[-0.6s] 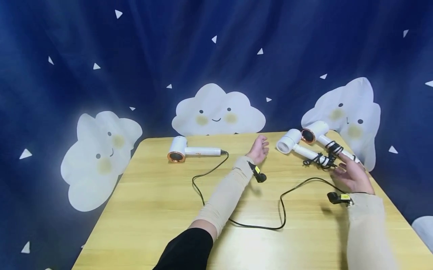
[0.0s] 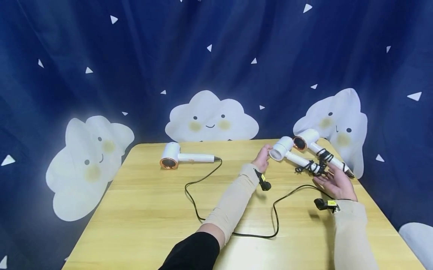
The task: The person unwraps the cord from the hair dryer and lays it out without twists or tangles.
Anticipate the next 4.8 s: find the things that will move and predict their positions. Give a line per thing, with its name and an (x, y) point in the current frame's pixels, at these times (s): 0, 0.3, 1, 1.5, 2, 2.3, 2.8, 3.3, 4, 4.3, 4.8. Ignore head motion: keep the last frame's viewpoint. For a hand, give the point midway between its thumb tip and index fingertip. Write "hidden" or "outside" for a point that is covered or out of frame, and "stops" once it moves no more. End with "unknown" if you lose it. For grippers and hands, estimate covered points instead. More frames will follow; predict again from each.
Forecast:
white hair dryer with white grille and black cord: (292, 157) (290, 160) (287, 161) (284, 160) (269, 150) (257, 148) (235, 150) (219, 159) (217, 163) (216, 164) (213, 165)
left hand: (274, 148) (276, 149) (276, 149) (270, 147) (255, 141) (239, 141) (216, 146) (210, 155) (209, 161) (209, 164) (205, 164)
right hand: (325, 162) (324, 165) (314, 170) (310, 164) (293, 151) (283, 147) (262, 147) (245, 152) (239, 155) (238, 156) (243, 153)

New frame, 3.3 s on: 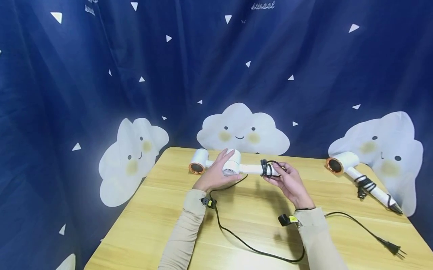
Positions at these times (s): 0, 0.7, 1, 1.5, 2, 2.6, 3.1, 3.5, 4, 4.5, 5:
white hair dryer with white grille and black cord: (246, 169) (243, 172) (242, 173) (239, 174) (245, 181) (245, 183) (243, 179) (238, 174) stops
left hand: (237, 163) (236, 170) (236, 173) (232, 172) (238, 178) (238, 179) (236, 177) (232, 173) stops
right hand: (273, 165) (266, 167) (266, 168) (271, 166) (269, 171) (274, 172) (269, 170) (263, 182) (254, 197) (252, 201) (259, 196)

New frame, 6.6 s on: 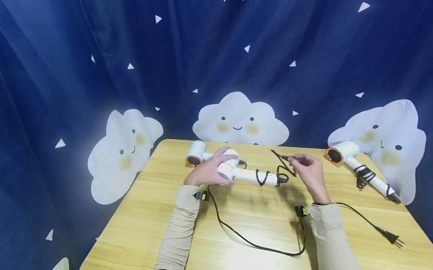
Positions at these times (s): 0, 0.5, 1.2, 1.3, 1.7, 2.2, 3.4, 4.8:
right hand: (289, 159) (291, 153) (286, 156) (285, 157) (282, 162) (277, 171) (284, 178) (287, 172)

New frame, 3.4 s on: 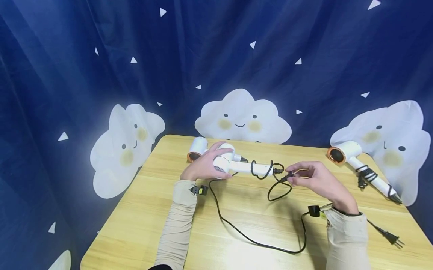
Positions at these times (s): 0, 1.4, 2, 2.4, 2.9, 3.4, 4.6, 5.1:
right hand: (287, 177) (289, 171) (292, 164) (294, 157) (295, 153) (295, 155) (290, 167) (289, 165)

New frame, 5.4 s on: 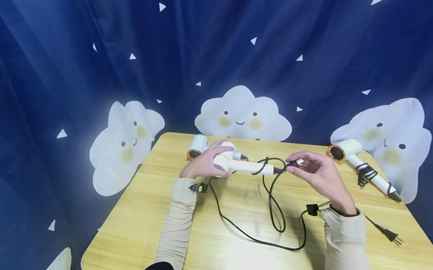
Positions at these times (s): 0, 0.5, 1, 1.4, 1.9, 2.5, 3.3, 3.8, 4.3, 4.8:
right hand: (288, 166) (289, 167) (294, 166) (290, 166) (282, 164) (284, 155) (285, 152) (277, 162) (274, 171) (274, 181)

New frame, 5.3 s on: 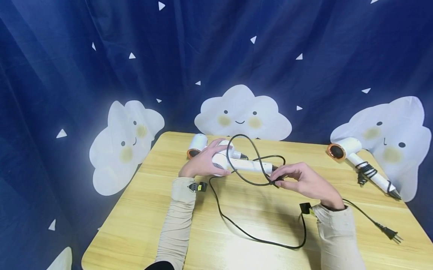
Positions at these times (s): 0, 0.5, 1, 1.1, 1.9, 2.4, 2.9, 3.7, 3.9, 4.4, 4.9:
white hair dryer with white grille and black cord: (237, 164) (237, 164) (236, 163) (237, 163) (239, 165) (241, 168) (241, 169) (233, 160) (228, 156) (212, 149) (198, 158)
left hand: (230, 161) (229, 160) (229, 160) (229, 160) (232, 161) (234, 163) (233, 165) (225, 158) (219, 154) (201, 148) (188, 156)
right hand: (273, 183) (276, 184) (280, 180) (281, 179) (282, 164) (287, 153) (297, 146) (292, 169) (292, 171) (323, 173) (365, 185)

